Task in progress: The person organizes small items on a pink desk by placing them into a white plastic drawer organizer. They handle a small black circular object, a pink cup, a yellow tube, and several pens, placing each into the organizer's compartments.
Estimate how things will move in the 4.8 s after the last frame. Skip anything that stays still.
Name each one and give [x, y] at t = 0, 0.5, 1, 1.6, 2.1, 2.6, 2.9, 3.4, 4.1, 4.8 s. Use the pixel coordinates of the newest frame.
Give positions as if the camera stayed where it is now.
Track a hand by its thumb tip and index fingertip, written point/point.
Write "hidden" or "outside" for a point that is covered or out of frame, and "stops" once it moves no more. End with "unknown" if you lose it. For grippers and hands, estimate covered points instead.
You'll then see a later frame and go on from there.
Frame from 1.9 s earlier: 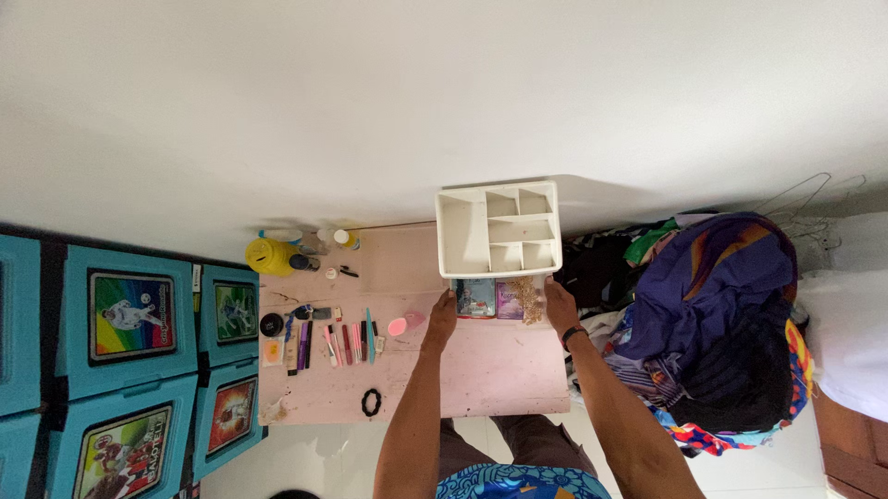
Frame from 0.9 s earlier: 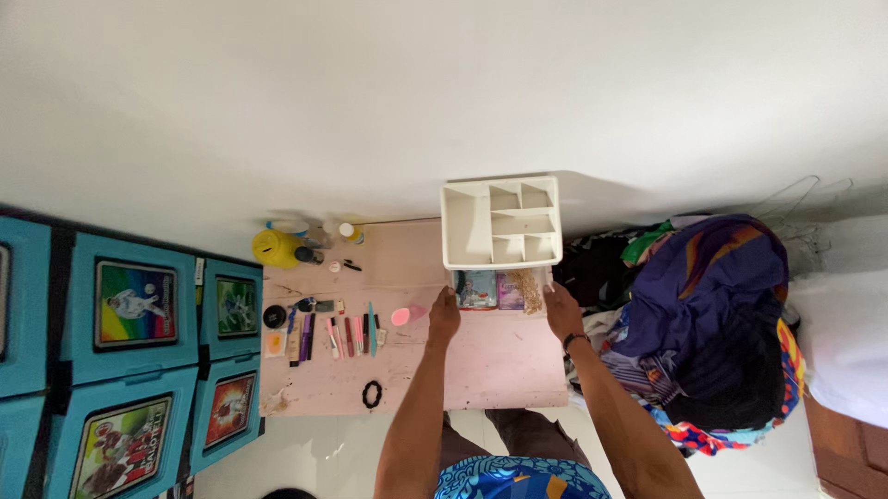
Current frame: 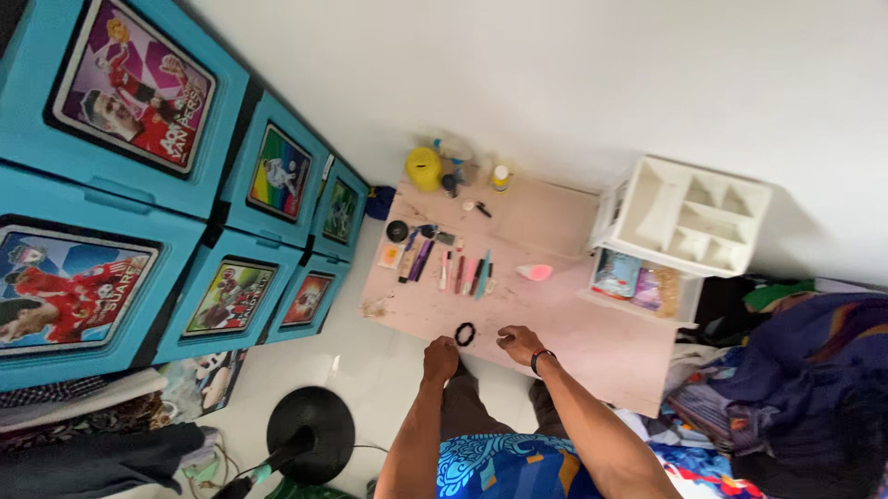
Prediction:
black scrunchie hair tie: [465, 334] [465, 335] [466, 335] [542, 317] [623, 283] [619, 270] stops
left hand: [453, 341]/[454, 339] [452, 339]/[446, 334] [461, 337]/[455, 335] [539, 317]/[532, 318] [612, 282]/[605, 281] [611, 285]/[608, 271] [609, 281]/[604, 269] [608, 281]/[603, 273] [544, 318]/[542, 312] [390, 336]/[391, 332]
right hand: [498, 340]/[499, 333] [470, 333]/[479, 326] [470, 330]/[477, 330] [554, 314]/[557, 314] [639, 283]/[642, 284] [631, 272]/[635, 270] [630, 267]/[625, 268] [640, 269]/[644, 260] [556, 313]/[552, 312] [416, 325]/[416, 321]

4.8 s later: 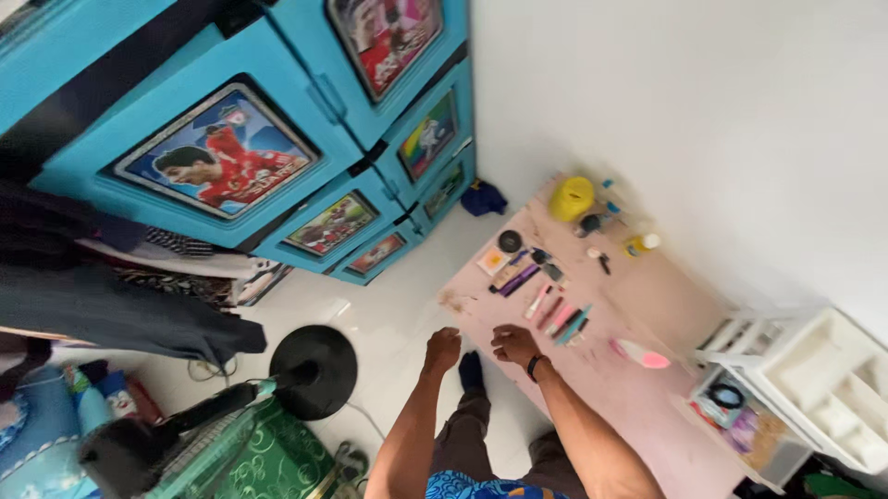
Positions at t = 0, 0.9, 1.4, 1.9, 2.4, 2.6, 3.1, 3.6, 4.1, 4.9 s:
small translucent hair clip: [452, 301] [458, 289] [493, 294] [609, 359] [741, 434] [747, 451] [756, 446] [762, 435] [769, 440] [782, 448]
left hand: [460, 331]/[460, 326] [451, 289]/[452, 275] [481, 279]/[489, 279] [601, 347]/[599, 335] [722, 417]/[720, 405] [728, 440]/[724, 421] [736, 441]/[727, 417] [721, 424]/[708, 406] [724, 421]/[714, 409] [693, 401]/[691, 397]
right hand: [491, 336]/[490, 330] [457, 296]/[455, 286] [491, 297]/[491, 281] [614, 359]/[613, 347] [753, 439]/[736, 431] [756, 457]/[736, 444] [753, 454]/[744, 440] [755, 431]/[760, 425] [747, 427]/[762, 408] [774, 459]/[787, 446]

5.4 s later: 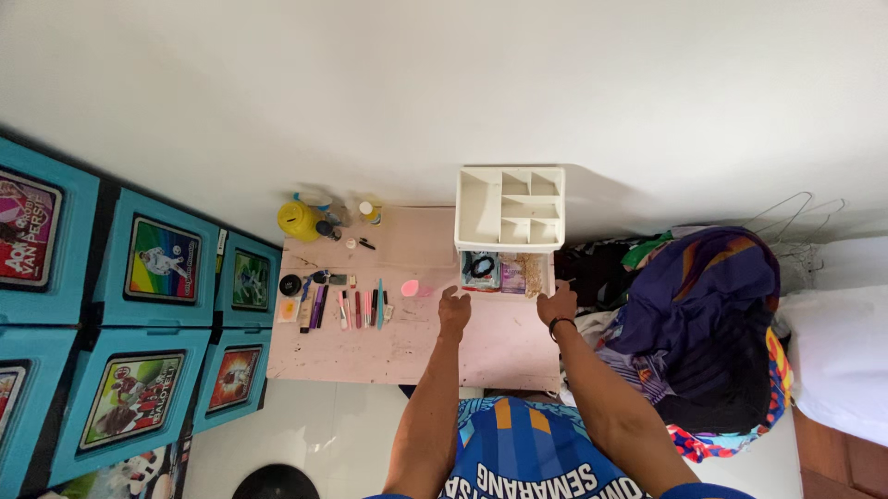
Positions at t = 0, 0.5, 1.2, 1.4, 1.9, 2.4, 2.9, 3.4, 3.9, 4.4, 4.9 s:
left hand: [469, 292]/[456, 282] [470, 295]/[454, 282] [467, 300]/[456, 284] [472, 298]/[460, 282] [464, 293]/[466, 294] [468, 285]/[470, 285] [470, 274]/[459, 266] [471, 263]/[471, 254] [468, 256]/[469, 247] [445, 236]/[466, 246] [459, 226]/[469, 233]
right hand: [540, 293]/[561, 279] [544, 290]/[543, 293] [550, 296]/[550, 295] [550, 292]/[548, 295] [549, 286]/[548, 286] [560, 273]/[553, 277] [568, 260]/[559, 266] [569, 247]/[556, 258] [572, 239]/[548, 244] [572, 221]/[551, 231] [562, 225]/[559, 237]

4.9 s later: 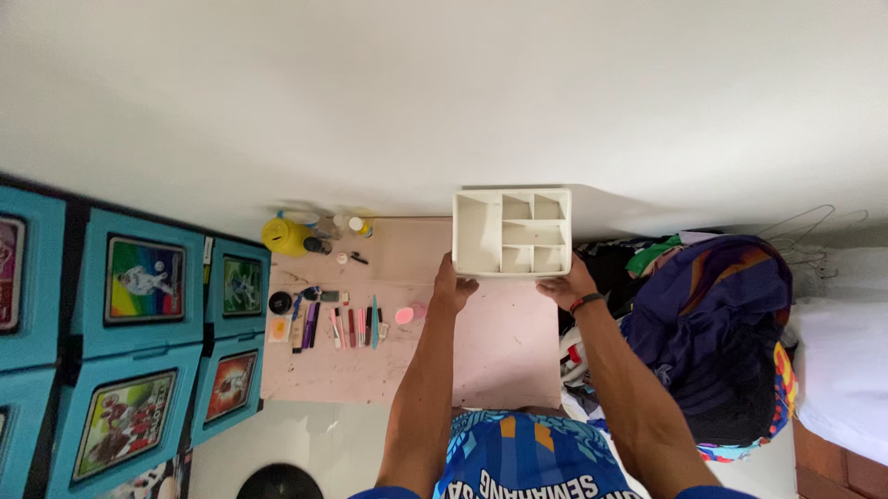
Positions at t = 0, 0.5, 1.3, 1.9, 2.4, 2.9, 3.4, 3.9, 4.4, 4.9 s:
empty clear plastic drawer: [411, 254] [411, 254] [411, 254] [411, 254] [411, 254] [411, 254] [411, 254] [413, 255] [397, 271] [393, 253]
left hand: [452, 251]/[463, 256] [458, 256]/[464, 256] [442, 278]/[451, 283] [449, 328]/[455, 323] [444, 331]/[449, 329] [411, 332]/[388, 307] [408, 330]/[399, 305] [392, 335]/[386, 298] [371, 314]/[364, 298] [338, 304]/[341, 294]
right hand: [561, 249]/[558, 263] [554, 261]/[561, 276] [565, 271]/[536, 276] [534, 270]/[524, 272] [524, 275]/[514, 277] [438, 296]/[437, 296] [433, 295]/[432, 281] [425, 280]/[427, 277] [422, 294]/[419, 291] [420, 295]/[418, 289]

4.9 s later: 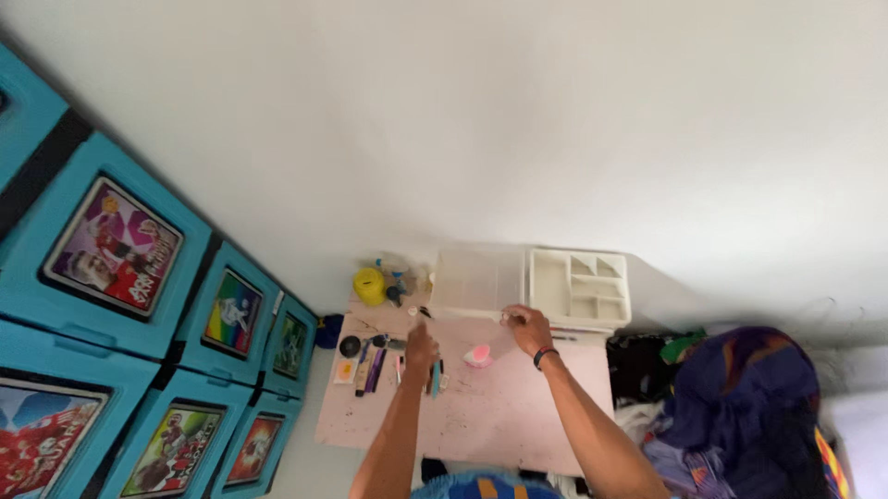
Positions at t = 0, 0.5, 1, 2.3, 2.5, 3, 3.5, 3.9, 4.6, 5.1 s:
empty clear plastic drawer: [477, 283] [529, 312] [586, 356] [576, 355] stops
left hand: [430, 321]/[426, 317] [476, 341]/[472, 334] [535, 386]/[528, 376] [539, 378]/[529, 367] [536, 377]/[526, 365] [533, 376]/[528, 364] [535, 335]/[534, 346] [536, 333]/[534, 336] [536, 330]/[539, 339] [536, 329]/[533, 327]
right hand: [507, 314]/[504, 310] [566, 361]/[559, 353] [622, 396]/[650, 387] [615, 364]/[617, 349] [613, 361]/[615, 345] [610, 361]/[613, 346] [624, 342]/[614, 347] [624, 332]/[613, 338] stops

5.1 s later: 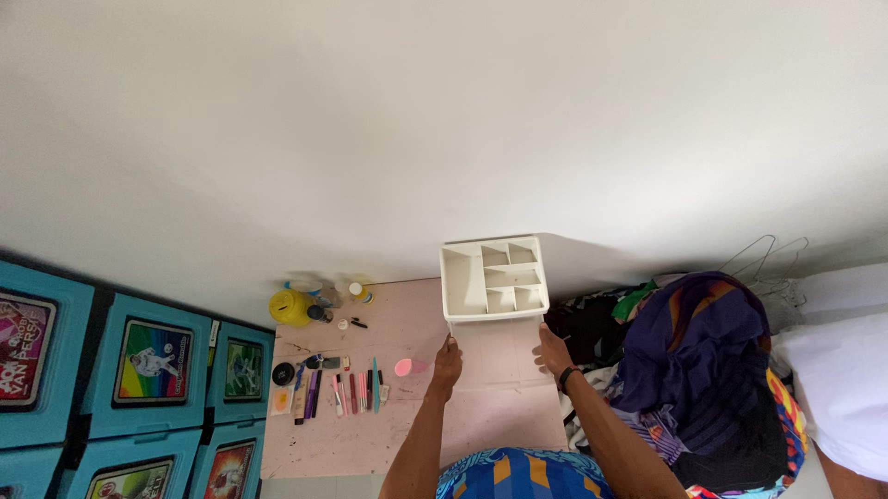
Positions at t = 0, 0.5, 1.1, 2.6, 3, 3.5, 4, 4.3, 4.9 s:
empty clear plastic drawer: [497, 351] [494, 352] [499, 350] [498, 348] [498, 347] [507, 350] [508, 345] [504, 368] [495, 360]
left hand: [454, 337]/[456, 332] [451, 335]/[461, 340] [455, 328]/[461, 332] [437, 316]/[449, 319] [448, 311]/[451, 325] [458, 311]/[465, 329] [458, 308]/[464, 334] [447, 303]/[454, 324] [451, 339]/[437, 332]
right hand: [541, 321]/[540, 329] [538, 319]/[539, 325] [544, 318]/[545, 322] [533, 339]/[534, 310] [540, 356]/[541, 359] [465, 364]/[470, 363] [469, 367]/[468, 364] [482, 397]/[481, 395] [470, 394]/[465, 391]

